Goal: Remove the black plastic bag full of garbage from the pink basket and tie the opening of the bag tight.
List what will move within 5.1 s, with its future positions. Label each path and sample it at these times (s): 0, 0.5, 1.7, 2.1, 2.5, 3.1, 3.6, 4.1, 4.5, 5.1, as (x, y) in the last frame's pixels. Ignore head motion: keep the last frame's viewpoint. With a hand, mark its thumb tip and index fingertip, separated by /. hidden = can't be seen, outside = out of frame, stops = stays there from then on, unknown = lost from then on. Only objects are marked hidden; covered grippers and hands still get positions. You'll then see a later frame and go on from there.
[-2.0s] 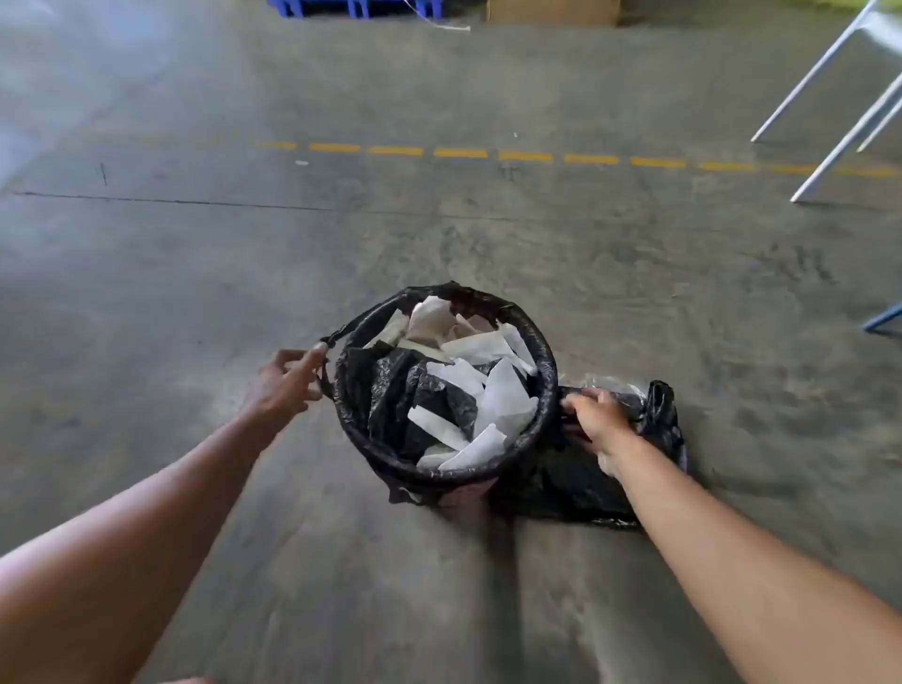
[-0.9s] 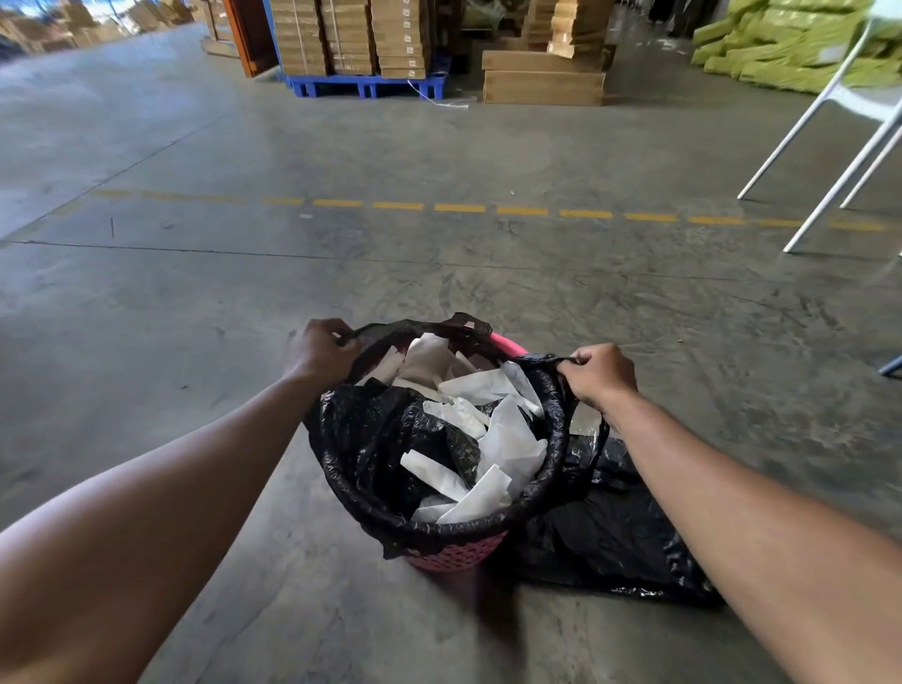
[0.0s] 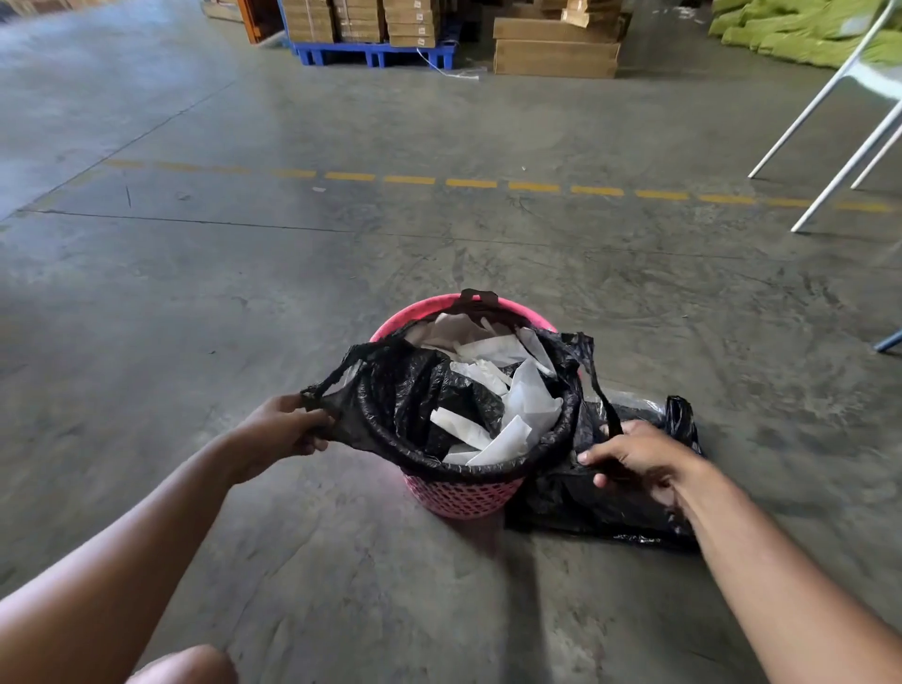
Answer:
black garbage bag full of paper: (465, 395) (468, 394) (485, 381) (480, 381) (469, 376) (472, 378) (479, 403) (472, 400) (474, 403) (447, 405)
left hand: (327, 427)/(331, 423) (384, 350)/(383, 347) (431, 398)/(398, 337) (405, 334)/(409, 349) (361, 312)/(338, 284) (459, 286)/(475, 282) (509, 334)/(504, 347) (491, 278)/(508, 329) (490, 281)/(502, 329) (481, 285)/(486, 324)
right hand: (581, 466)/(590, 450) (563, 385)/(565, 387) (587, 366)/(644, 365) (620, 314)/(622, 317) (587, 289)/(594, 293) (525, 304)/(531, 307) (491, 315)/(486, 314) (498, 312)/(495, 305) (514, 322)/(515, 320) (473, 372)/(477, 376)

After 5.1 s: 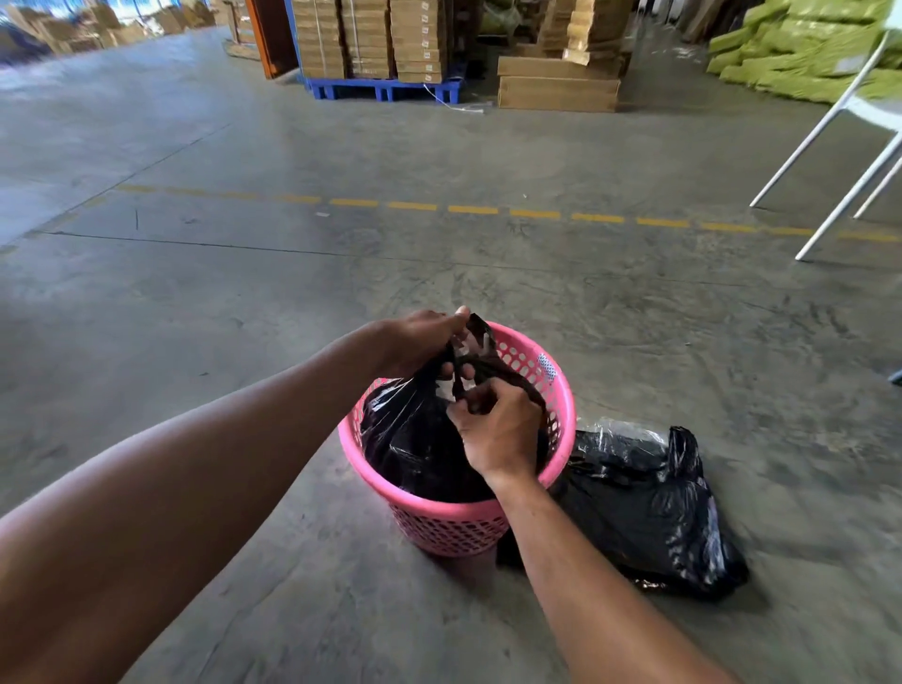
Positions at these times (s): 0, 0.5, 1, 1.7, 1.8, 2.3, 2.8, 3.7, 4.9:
black garbage bag full of paper: (430, 434) (466, 440) (470, 430) (459, 432) (457, 432) (465, 443) (460, 438) (441, 443) (459, 436)
left hand: (468, 308)/(472, 349) (472, 385)/(463, 384) (424, 383)/(409, 386) (414, 360)/(406, 396) (420, 355)/(420, 385) (485, 372)/(483, 388) (459, 351)/(470, 380) (433, 381)/(449, 368) (417, 392)/(419, 387)
right hand: (457, 400)/(462, 404) (488, 347)/(446, 330) (515, 372)/(506, 368) (538, 373)/(532, 371) (532, 370)/(529, 369) (486, 345)/(480, 342) (494, 366)/(487, 360) (460, 394)/(460, 380) (491, 399)/(491, 395)

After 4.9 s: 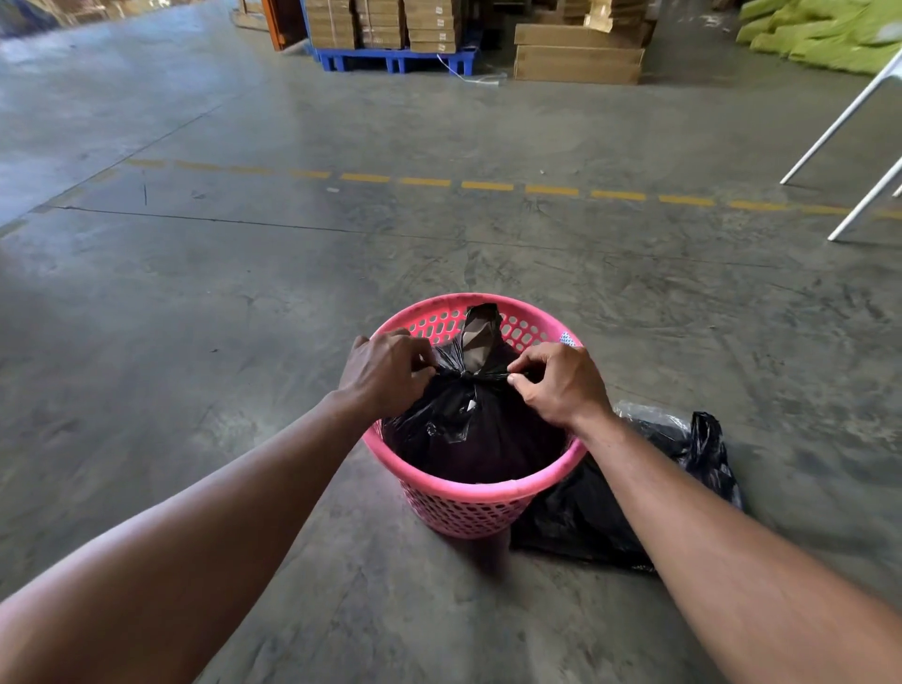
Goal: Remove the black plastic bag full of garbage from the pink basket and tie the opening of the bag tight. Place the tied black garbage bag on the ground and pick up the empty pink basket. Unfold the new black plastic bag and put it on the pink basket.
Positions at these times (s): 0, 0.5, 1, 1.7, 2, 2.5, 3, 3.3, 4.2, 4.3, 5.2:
black garbage bag full of paper: (475, 417) (489, 417) (453, 305) (219, 375) (265, 442) (209, 423) stops
pink plastic basket: (471, 491) (472, 485) (470, 461) (475, 416) (476, 412) (469, 416) (479, 414) (481, 412) (473, 410) (472, 409) (449, 503)
new empty black plastic bag: (606, 505) (606, 505) (606, 505) (606, 505) (606, 505) (606, 505) (606, 505) (606, 505) (783, 335) (747, 252) (426, 345)
left hand: (433, 370)/(435, 365) (470, 382)/(473, 369) (418, 188)/(416, 177) (198, 264)/(190, 261) (231, 372)/(222, 369) (316, 359)/(301, 341) (373, 407)/(355, 372) (371, 399)/(355, 367) (375, 403)/(357, 366) (386, 396)/(353, 365) (347, 283)/(350, 284)
right hand: (511, 379)/(510, 374) (593, 387)/(594, 388) (588, 382)/(587, 387) (588, 393)/(593, 394) (590, 391)/(597, 392) (589, 392)/(595, 394) (701, 474)/(695, 484) (626, 537)/(627, 553) (732, 275)/(728, 291) (691, 202)/(675, 216) (561, 363)/(573, 401)

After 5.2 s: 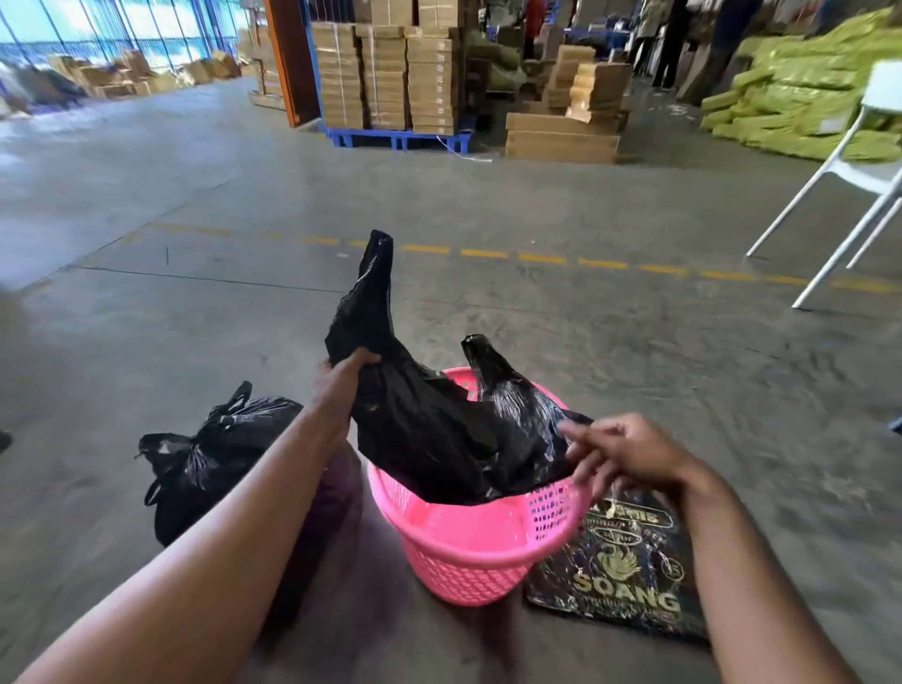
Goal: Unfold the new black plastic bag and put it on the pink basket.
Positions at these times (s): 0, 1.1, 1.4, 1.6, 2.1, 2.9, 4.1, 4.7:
new empty black plastic bag: (451, 416) (489, 449) (483, 410) (486, 386) (483, 434) (483, 420) (467, 487) (465, 490)
left hand: (379, 359)/(380, 358) (417, 377)/(400, 389) (424, 330)/(428, 340) (425, 337)/(426, 334) (408, 362)/(403, 362) (400, 419)/(409, 410) (300, 530)/(320, 495) (383, 498)/(396, 492)
right hand: (560, 431)/(571, 462) (560, 426)/(555, 435) (550, 370)/(525, 377) (574, 360)/(540, 358) (595, 374)/(586, 367) (561, 433)/(556, 426) (631, 553)/(608, 511) (528, 473)/(527, 445)

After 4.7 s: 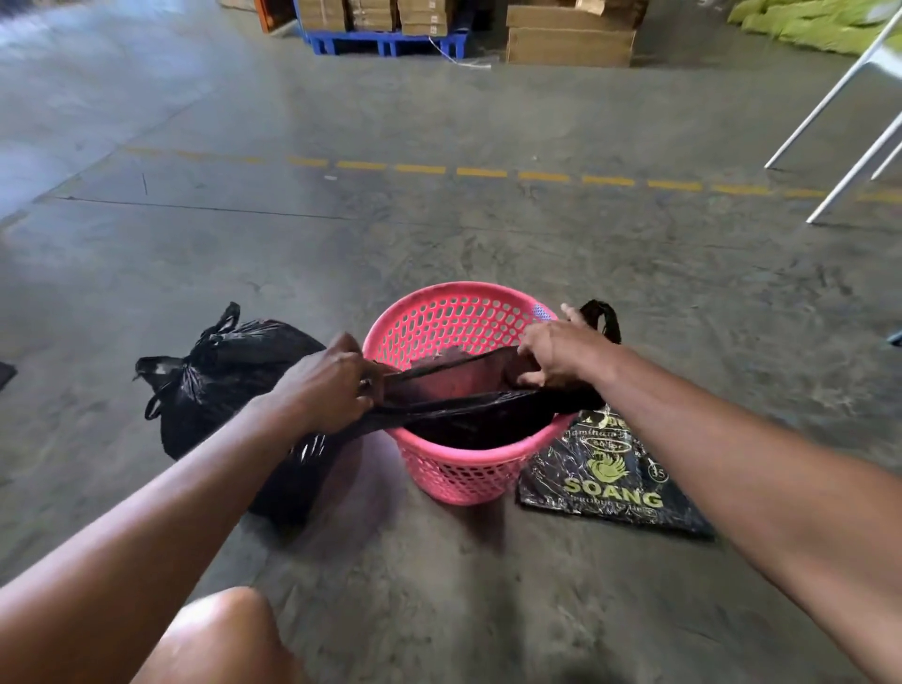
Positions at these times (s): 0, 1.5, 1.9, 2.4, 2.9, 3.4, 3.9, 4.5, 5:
pink plastic basket: (467, 392) (467, 392) (467, 392) (467, 399) (466, 401) (460, 423) (460, 415) stops
new empty black plastic bag: (458, 402) (466, 388) (468, 386) (467, 398) (466, 402) (466, 398) stops
left hand: (374, 404)/(387, 399) (394, 322)/(372, 296) (407, 298)/(402, 299) (424, 288)/(405, 304) (399, 308)/(399, 337) (362, 379)/(359, 384) (377, 395)/(361, 408) (374, 451)/(381, 443) (387, 473)/(387, 460)
right hand: (519, 381)/(519, 356) (519, 343)/(531, 331) (555, 305)/(562, 309) (530, 307)/(537, 313) (530, 320)/(539, 340) (567, 387)/(560, 390) (560, 381)/(571, 400) (546, 468)/(549, 457) (551, 464)/(559, 464)

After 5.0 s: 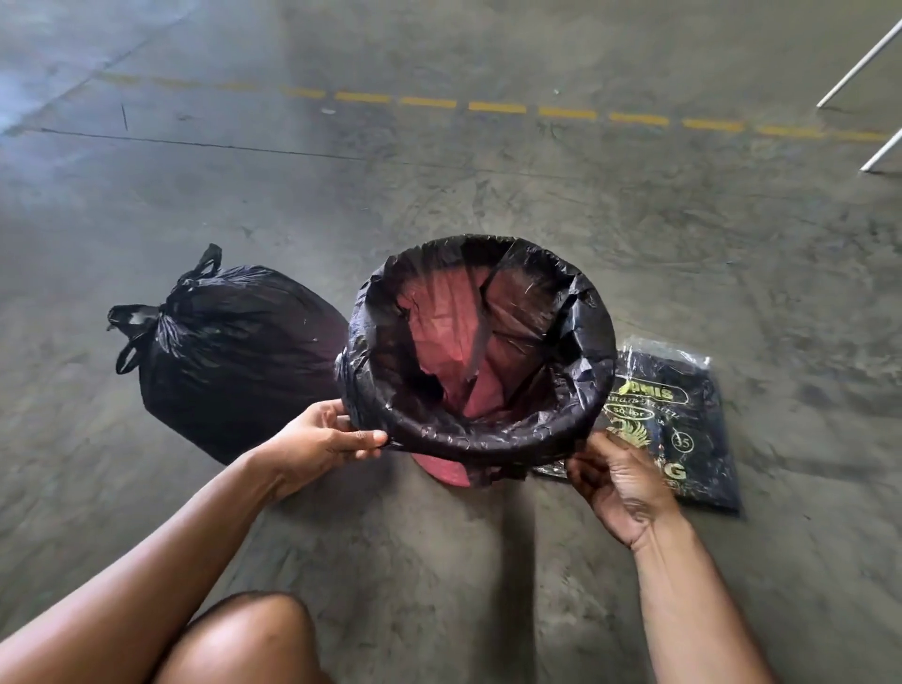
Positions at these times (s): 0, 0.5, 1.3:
pink plastic basket: (474, 374) (476, 377) (456, 350)
new empty black plastic bag: (479, 353) (479, 351) (457, 321)
left hand: (389, 443)/(389, 427) (385, 363)/(366, 343) (358, 326)/(338, 295)
right hand: (576, 436)/(586, 437) (584, 341)/(603, 333) (553, 326)/(578, 304)

